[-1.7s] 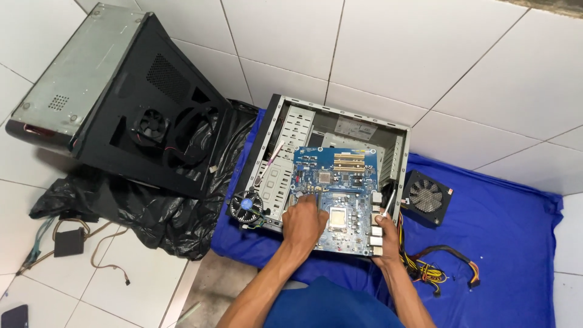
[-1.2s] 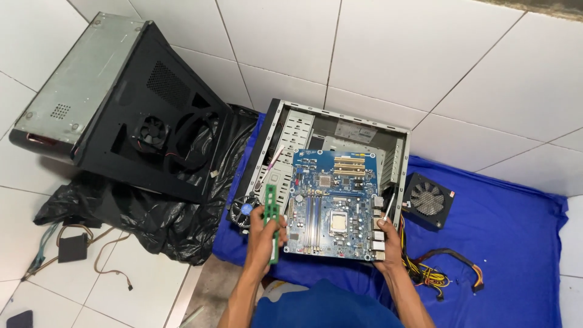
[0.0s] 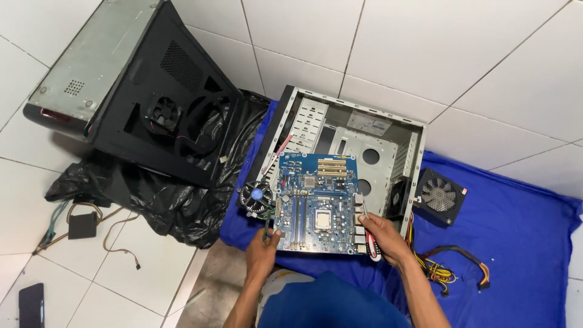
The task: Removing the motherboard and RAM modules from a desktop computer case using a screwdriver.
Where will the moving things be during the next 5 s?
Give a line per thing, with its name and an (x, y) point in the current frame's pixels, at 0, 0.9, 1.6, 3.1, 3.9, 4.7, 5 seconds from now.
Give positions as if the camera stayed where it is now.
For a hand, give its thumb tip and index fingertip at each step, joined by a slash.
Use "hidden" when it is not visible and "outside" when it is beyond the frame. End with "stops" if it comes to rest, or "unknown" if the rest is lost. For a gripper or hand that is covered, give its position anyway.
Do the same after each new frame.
pair of green RAM sticks: (268, 228) (303, 196) (310, 200) (311, 223) (321, 217) (322, 217) (302, 213)
red and white screwdriver: (371, 239) (367, 220) stops
left hand: (279, 231)/(276, 235) (310, 209)/(305, 194) (313, 214)/(309, 199) (312, 229)/(314, 222) (318, 228)/(323, 216) (323, 228)/(320, 219) (311, 227)/(303, 218)

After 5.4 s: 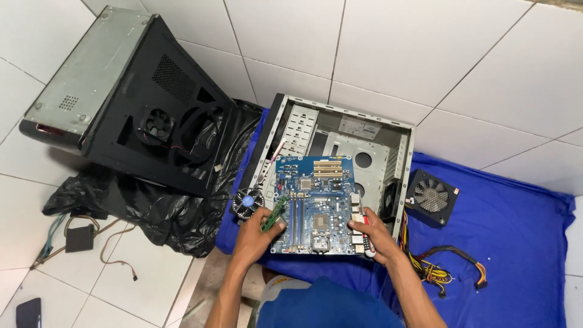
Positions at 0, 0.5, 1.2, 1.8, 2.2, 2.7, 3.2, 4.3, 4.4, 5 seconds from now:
blue motherboard: (317, 204) (338, 189) (350, 172) (337, 173) (340, 174) (339, 177) stops
pair of green RAM sticks: (273, 216) (270, 215) (271, 216) (263, 215) (260, 210) (263, 213) (288, 226) (282, 220) (282, 219) (284, 232)
square silver CPU chip: hidden (280, 220) (278, 224) (274, 222) (273, 219) (276, 220) (297, 213) (291, 207) (291, 207) (293, 218)
red and white screwdriver: (367, 225) (388, 233) (386, 187) (372, 186) (375, 189) (373, 192) (378, 216) (431, 245) (435, 241) (429, 196)
left hand: (283, 228)/(275, 222) (278, 222)/(272, 218) (277, 225)/(273, 220) (274, 218)/(275, 215) (271, 214)/(273, 211) (276, 217)/(277, 217) (294, 212)/(292, 214) (285, 213)/(287, 205) (285, 212)/(290, 205) (286, 219)/(294, 215)
right hand: (348, 221)/(352, 213) (373, 218)/(375, 209) (368, 189)/(380, 184) (356, 185)/(363, 185) (358, 189)/(370, 186) (367, 199)/(373, 195) (367, 217)/(365, 206) (429, 253)/(433, 238) (431, 244)/(438, 230) (422, 201)/(432, 190)

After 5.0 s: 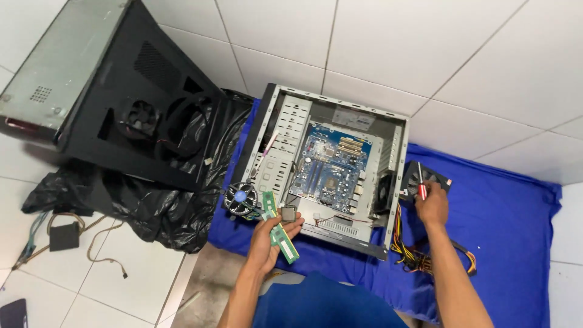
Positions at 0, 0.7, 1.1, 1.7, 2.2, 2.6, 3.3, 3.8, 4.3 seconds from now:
pair of green RAM sticks: (279, 229) (294, 222) (311, 229) (314, 213) (330, 215) (328, 220) (327, 221) (434, 181) (431, 187)
square silver CPU chip: (288, 214) (307, 208) (325, 220) (327, 221) (334, 221) (335, 224) (333, 226) (434, 184) (431, 195)
left hand: (281, 216)/(288, 211) (297, 211)/(305, 205) (318, 220)/(324, 219) (319, 204)/(328, 196) (326, 211)/(340, 207) (328, 216)/(340, 216) (329, 221)/(339, 220) (314, 217)/(323, 208) (312, 214)/(321, 208)
right hand: (416, 193)/(426, 182) (367, 212)/(362, 199) (334, 220)/(332, 219) (329, 225)/(330, 227) (340, 219)/(341, 220) (339, 220)/(342, 220) (336, 222)/(340, 211) (443, 185)/(450, 176) (439, 192)/(440, 187)

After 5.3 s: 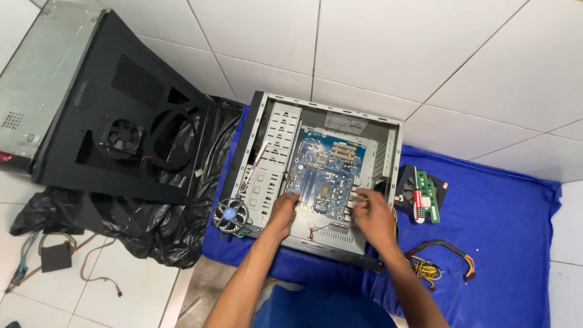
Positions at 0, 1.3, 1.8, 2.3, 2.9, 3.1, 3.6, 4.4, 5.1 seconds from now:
blue motherboard: (324, 174) (339, 177) (380, 194) (460, 236) (459, 268) (453, 264) (455, 256) (463, 262) (463, 262)
red and white screwdriver: (418, 199) (418, 199) (418, 199) (418, 199) (418, 199) (418, 199) (418, 199) (420, 202) (343, 232)
left hand: (299, 194)/(294, 193) (307, 195)/(297, 194) (334, 203)/(338, 206) (339, 217)/(346, 208) (314, 220)/(320, 211) (329, 227)/(334, 220) (419, 278)/(423, 271) (316, 245)/(319, 233) (230, 221)/(218, 205)
right hand: (359, 204)/(357, 193) (362, 200)/(377, 191) (422, 223)/(440, 218) (496, 284)/(504, 279) (443, 324)/(463, 309) (463, 304)/(464, 305) (461, 294)/(493, 300) (419, 212)/(425, 208) (364, 216)/(353, 217)

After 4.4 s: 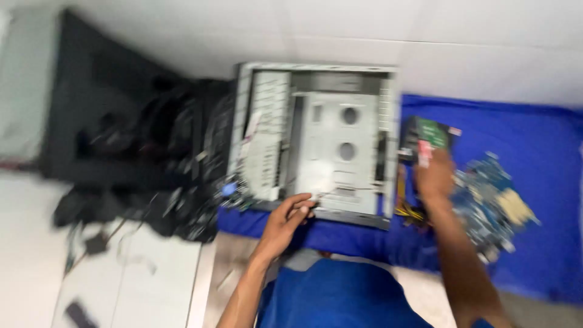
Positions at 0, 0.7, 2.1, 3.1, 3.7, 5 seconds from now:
red and white screwdriver: (424, 153) (332, 192) (465, 231) (273, 172) (249, 187) (259, 188)
round CPU cooler fan with blue center: (231, 190) (235, 193) (460, 201) (440, 208) stops
left hand: (305, 208)/(310, 197) (228, 196)/(215, 182) (246, 180)/(253, 173) (239, 198)/(238, 181) (226, 205)/(219, 175) (234, 211)/(225, 179)
right hand: (423, 163)/(430, 159) (350, 174)/(341, 176) (458, 206)/(472, 222) (271, 176)/(282, 157) (247, 189)/(260, 179) (257, 192)/(269, 181)

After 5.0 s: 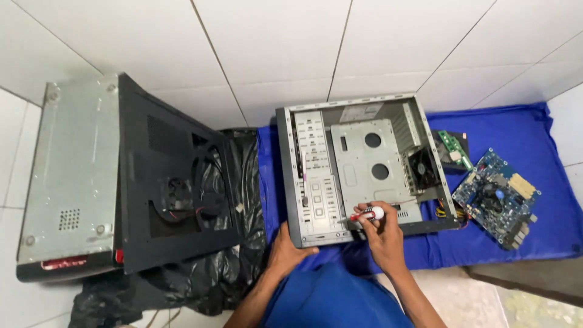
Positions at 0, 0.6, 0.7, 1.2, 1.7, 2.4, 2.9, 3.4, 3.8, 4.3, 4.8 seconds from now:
red and white screwdriver: (364, 215) (360, 219) (360, 219) (361, 220) (360, 221) (352, 214) (352, 213) (348, 210) (346, 211) stops
left hand: (317, 251)/(291, 223) (323, 255)/(296, 224) (323, 254)/(296, 225) (322, 251)/(297, 226) (323, 252)/(298, 226) (332, 228)/(338, 216) (335, 219)/(336, 225) (335, 222)/(339, 223) (329, 225)/(341, 223) (329, 224)/(341, 221) (335, 220)/(337, 223)
right hand: (362, 220)/(371, 206) (360, 223)/(370, 207) (357, 224)/(368, 209) (356, 225)/(368, 209) (355, 226)/(366, 211) (346, 222)/(346, 204) (339, 217)/(356, 209) (340, 216)/(348, 202) (341, 220)/(346, 207) (338, 219)/(342, 208) (338, 217)/(349, 215)

